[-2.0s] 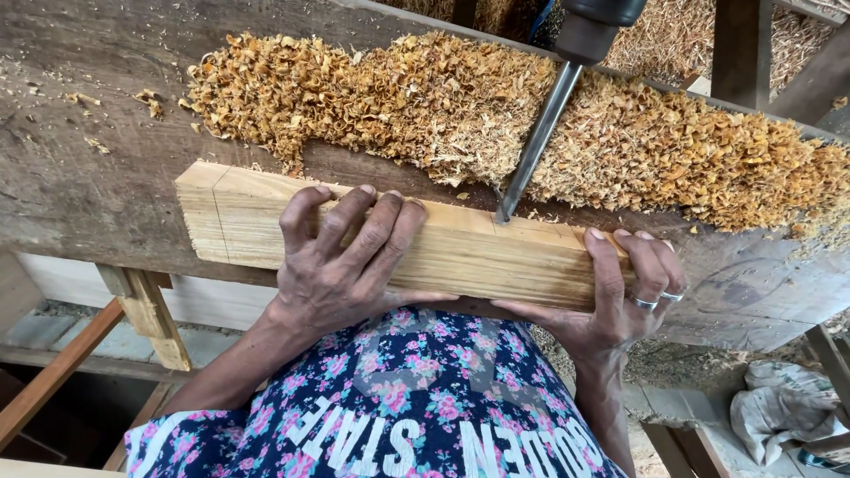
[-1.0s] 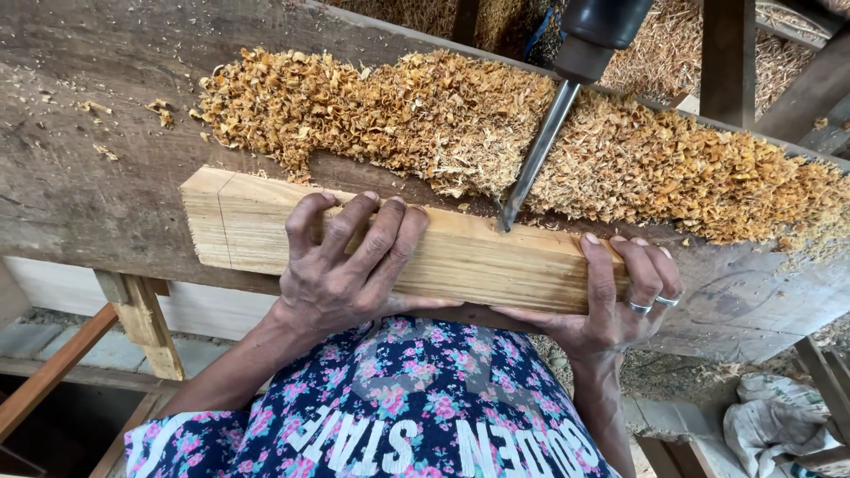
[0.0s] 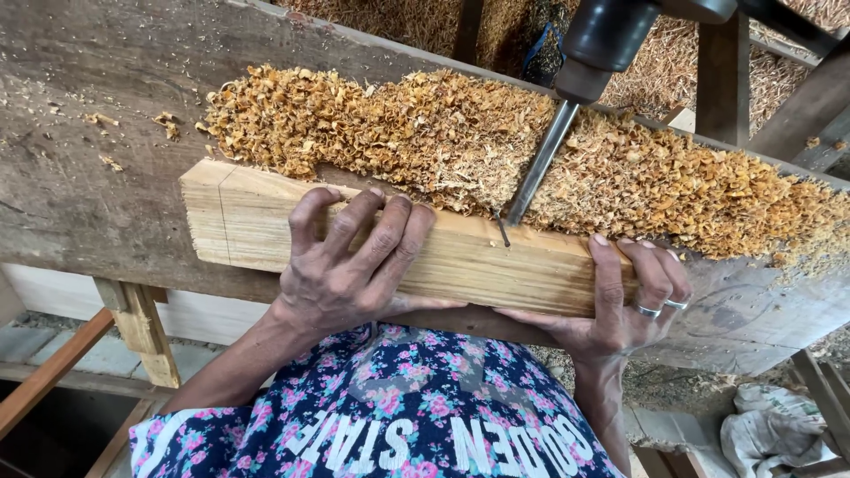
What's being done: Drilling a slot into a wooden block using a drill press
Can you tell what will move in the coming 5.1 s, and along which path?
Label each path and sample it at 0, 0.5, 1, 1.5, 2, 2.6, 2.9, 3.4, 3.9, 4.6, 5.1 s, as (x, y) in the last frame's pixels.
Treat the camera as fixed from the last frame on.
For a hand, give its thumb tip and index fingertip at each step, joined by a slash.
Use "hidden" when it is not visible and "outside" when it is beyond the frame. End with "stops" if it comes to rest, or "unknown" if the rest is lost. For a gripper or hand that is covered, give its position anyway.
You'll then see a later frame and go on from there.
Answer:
long pale wooden block: (418, 248) (421, 240) (419, 237) (408, 280) (393, 266) (397, 257) (394, 253) (399, 247) (400, 239) (405, 237) (399, 269)
left hand: (458, 301)/(422, 210) (461, 296)/(425, 201) (464, 293)/(425, 196) (445, 337)/(406, 246) (403, 273)/(394, 233) (436, 311)/(396, 225) (437, 304)/(399, 218) (440, 299)/(403, 211) (448, 291)/(407, 201) (451, 299)/(406, 196) (427, 308)/(399, 235)
right hand: (531, 310)/(598, 241) (543, 296)/(605, 232) (539, 300)/(606, 229) (507, 323)/(583, 275) (509, 312)/(573, 263) (491, 325)/(569, 254) (515, 307)/(574, 253) (494, 318)/(576, 245) (535, 286)/(588, 234) (515, 301)/(589, 231) (499, 316)/(570, 267)

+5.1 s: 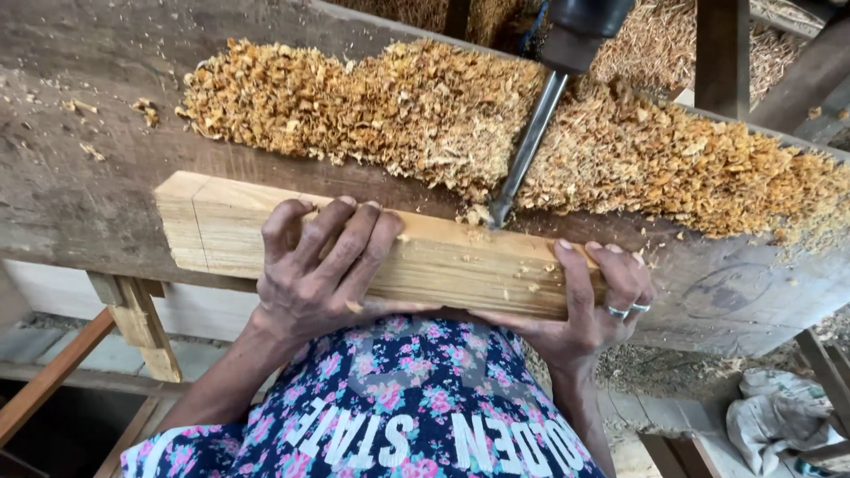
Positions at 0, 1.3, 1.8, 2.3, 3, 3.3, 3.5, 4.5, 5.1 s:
long pale wooden block: (393, 254) (398, 234) (403, 229) (405, 225) (404, 212) (401, 224) (395, 247) (396, 235) (397, 222)
left hand: (422, 291)/(392, 219) (442, 289)/(401, 201) (449, 286)/(402, 193) (446, 279)/(403, 185) (421, 209)/(402, 171) (452, 283)/(402, 181) (444, 305)/(393, 211) (441, 294)/(396, 195) (440, 271)/(395, 178)
right hand: (497, 300)/(568, 247) (488, 298)/(579, 233) (499, 290)/(582, 228) (517, 293)/(590, 218) (502, 275)/(600, 212) (506, 280)/(591, 220) (484, 309)/(570, 246) (490, 297)/(579, 229) (525, 271)/(593, 208)

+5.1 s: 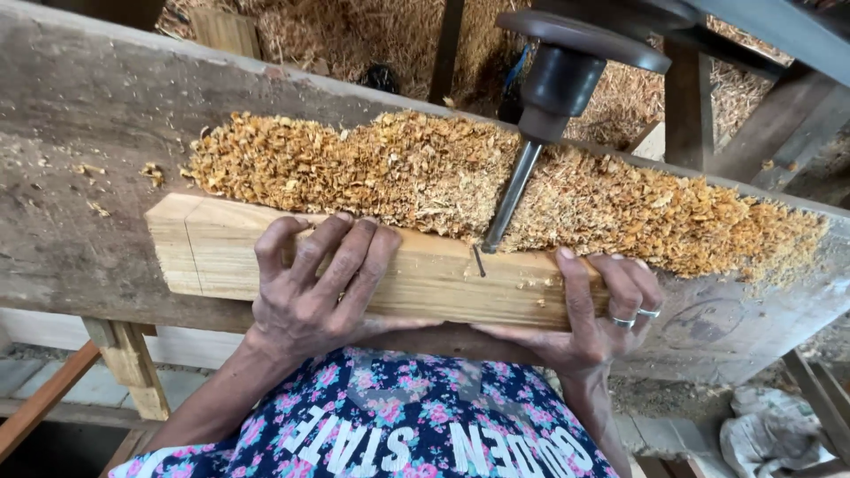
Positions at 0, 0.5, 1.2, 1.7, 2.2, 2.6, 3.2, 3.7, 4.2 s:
long pale wooden block: (390, 270) (396, 289) (392, 283) (395, 279) (400, 269) (400, 277) (398, 268) (390, 280) (384, 280)
left hand: (433, 318)/(389, 231) (432, 341)/(392, 256) (439, 338)/(393, 254) (437, 333)/(394, 246) (424, 297)/(402, 232) (438, 337)/(397, 243) (438, 330)/(396, 233) (428, 327)/(390, 245) (421, 324)/(385, 251)
right hand: (513, 312)/(575, 252) (508, 331)/(563, 278) (476, 339)/(561, 280) (484, 338)/(565, 273) (494, 320)/(573, 267) (506, 319)/(582, 266) (537, 302)/(584, 259) (500, 332)/(569, 271) (500, 321)/(564, 272)

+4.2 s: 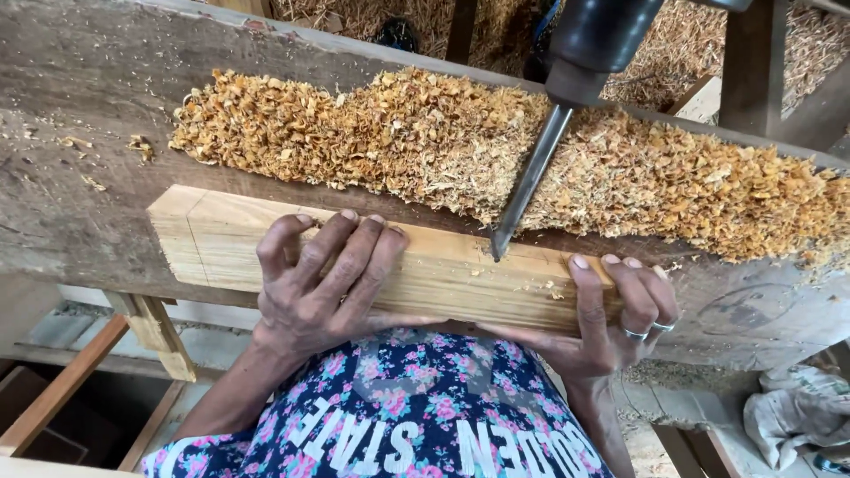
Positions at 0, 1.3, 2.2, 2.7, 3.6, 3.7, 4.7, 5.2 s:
long pale wooden block: (396, 267) (386, 287) (380, 271) (378, 267) (379, 258) (380, 255) (380, 281) (377, 262)
left hand: (433, 316)/(396, 238) (423, 342)/(376, 256) (418, 330)/(374, 239) (417, 324)/(372, 236) (423, 315)/(374, 225) (422, 312)/(375, 223) (423, 342)/(372, 252) (424, 321)/(374, 226)
right hand: (518, 311)/(590, 261) (599, 307)/(605, 303) (603, 289)/(611, 293) (607, 284)/(614, 293) (619, 274)/(625, 279) (621, 272)/(627, 277) (608, 299)/(610, 303) (623, 280)/(628, 282)

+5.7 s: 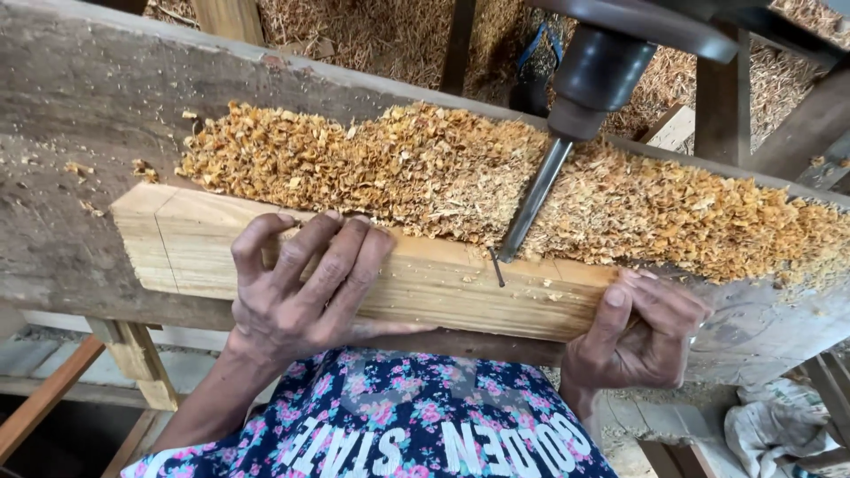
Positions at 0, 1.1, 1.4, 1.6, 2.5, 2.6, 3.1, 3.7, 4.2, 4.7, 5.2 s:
long pale wooden block: (380, 274) (379, 293) (383, 299) (382, 294) (381, 285) (381, 284) (384, 279) (387, 274) (384, 296) (389, 286) (398, 282)
left hand: (426, 324)/(382, 236) (425, 352)/(377, 261) (411, 340)/(380, 268) (420, 351)/(383, 263) (429, 343)/(382, 255) (429, 343)/(384, 253) (426, 338)/(383, 244) (426, 330)/(386, 232) (429, 355)/(383, 263) (433, 347)/(383, 253) (441, 349)/(391, 243)
right hand: (623, 288)/(625, 297) (602, 312)/(605, 319) (598, 318)/(604, 326) (603, 315)/(609, 325) (611, 304)/(618, 315) (612, 304)/(618, 312) (616, 297)/(622, 304) (627, 287)/(631, 294) (606, 314)/(611, 321) (620, 298)/(625, 302) (637, 295)/(633, 305)

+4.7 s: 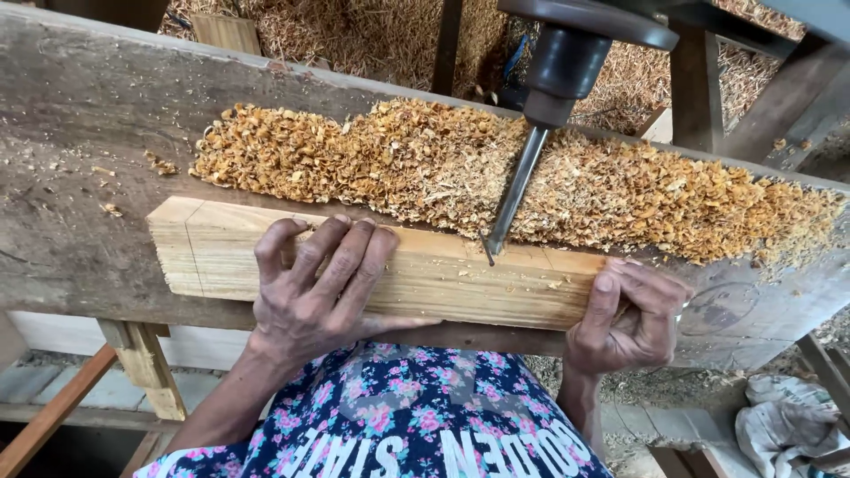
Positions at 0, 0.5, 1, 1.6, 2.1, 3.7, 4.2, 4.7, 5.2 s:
long pale wooden block: (393, 270) (401, 265) (389, 268) (383, 257) (406, 287) (579, 220) (395, 229) (391, 263) (397, 254)
left hand: (436, 322)/(386, 235) (443, 321)/(393, 225) (434, 321)/(392, 231) (427, 303)/(389, 216) (445, 351)/(393, 252) (538, 259)/(563, 127) (438, 330)/(363, 241) (427, 312)/(379, 225) (433, 281)/(390, 206)
right hand: (610, 274)/(615, 278) (625, 269)/(623, 280) (612, 283)/(612, 289) (617, 272)/(620, 277) (628, 286)/(632, 292) (680, 285)/(676, 295) (625, 258)/(622, 271) (614, 258)/(617, 260) (636, 260)/(632, 267)

